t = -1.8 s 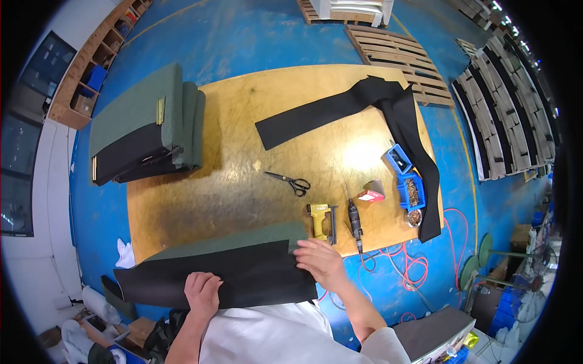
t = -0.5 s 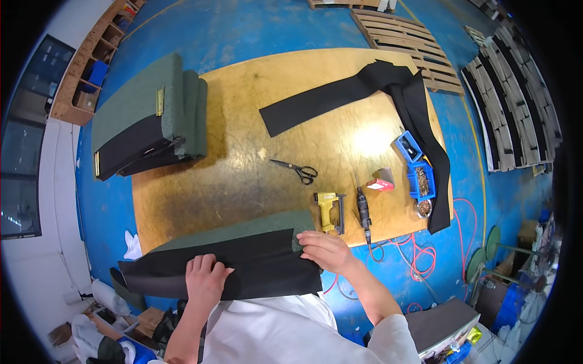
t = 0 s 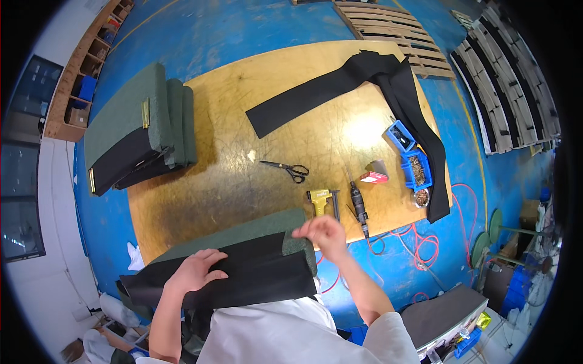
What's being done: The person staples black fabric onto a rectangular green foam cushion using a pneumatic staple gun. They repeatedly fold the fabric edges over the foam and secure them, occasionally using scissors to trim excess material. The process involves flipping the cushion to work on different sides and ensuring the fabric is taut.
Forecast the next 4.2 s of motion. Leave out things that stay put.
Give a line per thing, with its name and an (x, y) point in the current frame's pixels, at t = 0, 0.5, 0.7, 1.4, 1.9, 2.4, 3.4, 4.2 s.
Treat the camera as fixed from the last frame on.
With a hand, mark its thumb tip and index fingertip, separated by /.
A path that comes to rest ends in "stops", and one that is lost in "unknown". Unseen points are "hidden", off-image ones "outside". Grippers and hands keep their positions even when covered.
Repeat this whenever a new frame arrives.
green upholstered cushion panel: (226, 250) (231, 248) (233, 247) (226, 254) (224, 257) (221, 256) (217, 259) (222, 260)
black fabric strip: (228, 273) (230, 277) (231, 273) (221, 275) (220, 277) (218, 278) (215, 279) (221, 280)
yellow pneumatic staple gun: (322, 203) (321, 205) (332, 218) (335, 293) (322, 297) (294, 303) (265, 313) (297, 312)
left hand: (228, 278)/(222, 258) (227, 280)/(227, 257) (233, 278)/(231, 257) (243, 285)/(239, 262) (242, 283)/(237, 262) (242, 283)/(238, 262) (240, 289)/(239, 265) (249, 291)/(257, 277)
right hand: (308, 231)/(310, 225) (313, 215)/(326, 209) (324, 224)/(332, 212) (321, 307)/(325, 302) (308, 313)/(312, 306) (282, 317)/(287, 312) (257, 327)/(264, 313) (283, 324)/(288, 316)

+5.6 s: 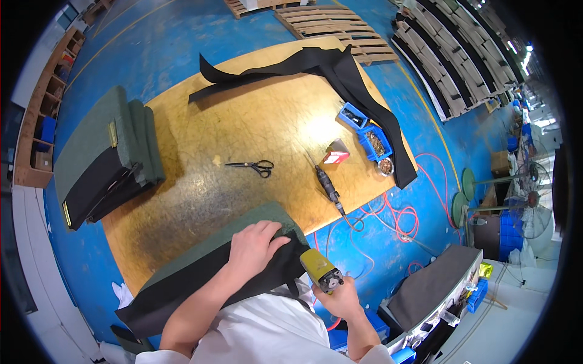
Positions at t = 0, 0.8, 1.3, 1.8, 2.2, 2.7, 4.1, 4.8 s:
green upholstered cushion panel: (217, 259) (208, 257) (217, 257) (209, 254) (210, 254) (207, 255) (165, 276) (160, 278)
black fabric strip: (219, 278) (212, 274) (224, 277) (213, 274) (215, 274) (211, 277) (171, 290) (165, 291)
yellow pneumatic staple gun: (320, 270) (345, 253) (338, 265) (324, 255) (331, 250) (342, 235) (259, 228) (240, 236)
left hand: (284, 241)/(274, 230) (290, 244)/(285, 239) (279, 237)/(275, 217) (292, 246)/(289, 224) (296, 241)/(292, 221) (260, 258)/(256, 246) (132, 310)/(128, 307) (134, 309)/(128, 307)
right hand: (313, 292)/(317, 269) (336, 272)/(339, 263) (328, 286)/(334, 272) (342, 272)/(327, 244) (342, 263)/(336, 245) (339, 270)/(339, 253) (270, 248)/(268, 219) (160, 294)/(164, 289)

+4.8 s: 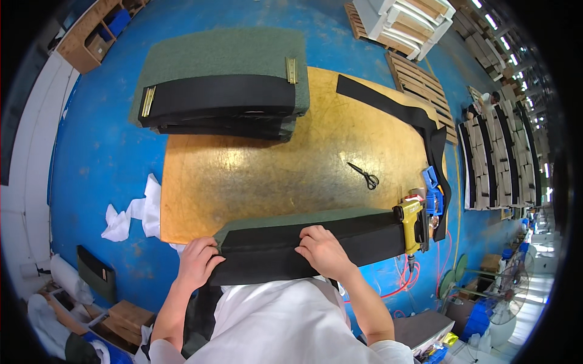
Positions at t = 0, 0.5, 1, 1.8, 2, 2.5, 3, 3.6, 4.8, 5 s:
green upholstered cushion panel: (312, 234) (316, 232) (324, 231) (334, 229) (330, 232) (321, 232) (313, 230) (343, 229) (346, 232) (345, 234)
black fabric strip: (312, 249) (316, 246) (326, 243) (341, 248) (335, 249) (328, 248) (320, 247) (352, 244) (358, 249) (357, 250)
yellow pneumatic staple gun: (413, 221) (413, 221) (412, 223) (377, 265) (363, 270) (325, 282) (285, 287) (366, 276) (293, 308) (288, 308)
left hand: (222, 259)/(215, 254) (213, 256)/(206, 247) (290, 249)/(289, 233) (306, 263)/(322, 249) (298, 266)/(313, 251) (267, 270)/(283, 257) (247, 270)/(252, 249) (278, 275)/(286, 259) (268, 291)/(290, 274) (266, 291)/(289, 275)
right hand: (298, 251)/(305, 247) (329, 240)/(337, 237) (401, 239)/(419, 220) (366, 279)/(365, 280) (351, 286)/(351, 286) (313, 299)/(318, 305) (280, 307)/(290, 291) (349, 287)/(350, 285) (289, 329)/(297, 309) (285, 331)/(292, 310)

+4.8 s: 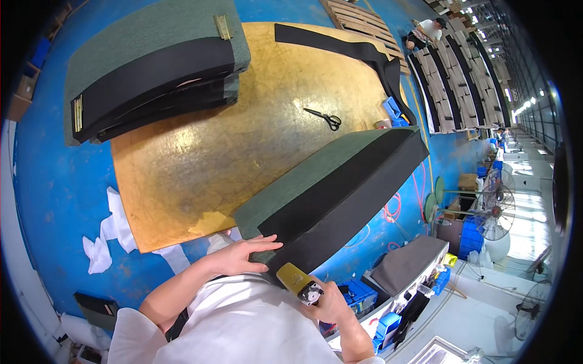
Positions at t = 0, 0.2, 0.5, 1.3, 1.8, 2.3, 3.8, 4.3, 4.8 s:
green upholstered cushion panel: (326, 184) (326, 186) (334, 185) (322, 177) (235, 215) (241, 190) (291, 208) (297, 215) (306, 209)
black fabric strip: (344, 198) (343, 200) (349, 197) (325, 175) (235, 215) (241, 190) (293, 233) (302, 239) (310, 235)
yellow pneumatic staple gun: (299, 283) (294, 286) (307, 273) (328, 183) (331, 145) stops
left hand: (265, 271)/(281, 245) (262, 273)/(280, 247) (255, 264)/(267, 240) (251, 279)/(242, 254) (289, 297)/(257, 307) (340, 218)/(296, 230) (283, 233)/(285, 228) (299, 235)/(301, 230) (311, 225)/(314, 215)
right hand: (302, 304)/(301, 280) (299, 308)/(297, 284) (305, 294)/(309, 278) (325, 211)/(324, 210) (301, 198)/(289, 189) (251, 182)/(251, 170) (359, 195)/(360, 187) (357, 203)/(358, 197) (359, 200)/(362, 193)

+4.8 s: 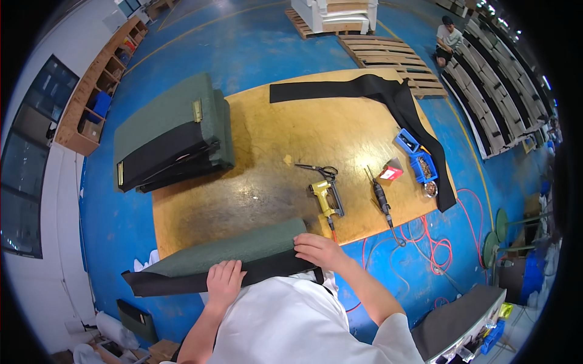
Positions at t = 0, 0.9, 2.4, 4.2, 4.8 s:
green upholstered cushion panel: (226, 255) (244, 250) (226, 254) (228, 255) (230, 248)
black fabric strip: (226, 277) (241, 279) (221, 290) (226, 281) (230, 266)
yellow pneumatic staple gun: (325, 197) (325, 197) (320, 285) (293, 281) (312, 198)
left hand: (244, 272)/(240, 263) (241, 274)/(235, 257) (259, 277)/(246, 266) (189, 297)/(187, 271) (222, 286)/(214, 259)
right hand: (298, 256)/(298, 248) (317, 212)/(315, 209) (317, 303)/(320, 302) (284, 309)/(298, 286) (314, 222)/(317, 200)

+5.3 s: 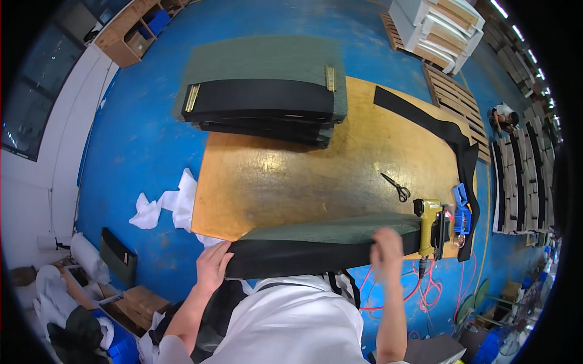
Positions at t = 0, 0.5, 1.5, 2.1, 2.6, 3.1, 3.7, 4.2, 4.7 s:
green upholstered cushion panel: (323, 238) (323, 241) (336, 241) (338, 239) (352, 239) (354, 236) (353, 237) (355, 242) (397, 234)
black fabric strip: (323, 256) (324, 263) (335, 257) (344, 257) (359, 259) (361, 258) (349, 258) (354, 261) (402, 252)
yellow pneumatic staple gun: (430, 223) (430, 223) (430, 223) (432, 219) (421, 260) (400, 272) (367, 279) (386, 283) (439, 259)
left hand: (232, 255)/(228, 245) (233, 259)/(232, 255) (276, 261)/(271, 256) (347, 251)/(336, 246) (362, 250)/(346, 240) (364, 251)/(350, 241) (332, 255)/(332, 240) (250, 257)/(250, 245) (335, 273)/(323, 269)
right hand: (375, 248)/(377, 236) (314, 264)/(315, 256) (324, 253)/(330, 247) (421, 236)/(428, 230) (407, 274)/(410, 268) (386, 286)/(386, 286) (356, 296)/(358, 292) (370, 296)/(371, 293) (428, 267)/(427, 271)

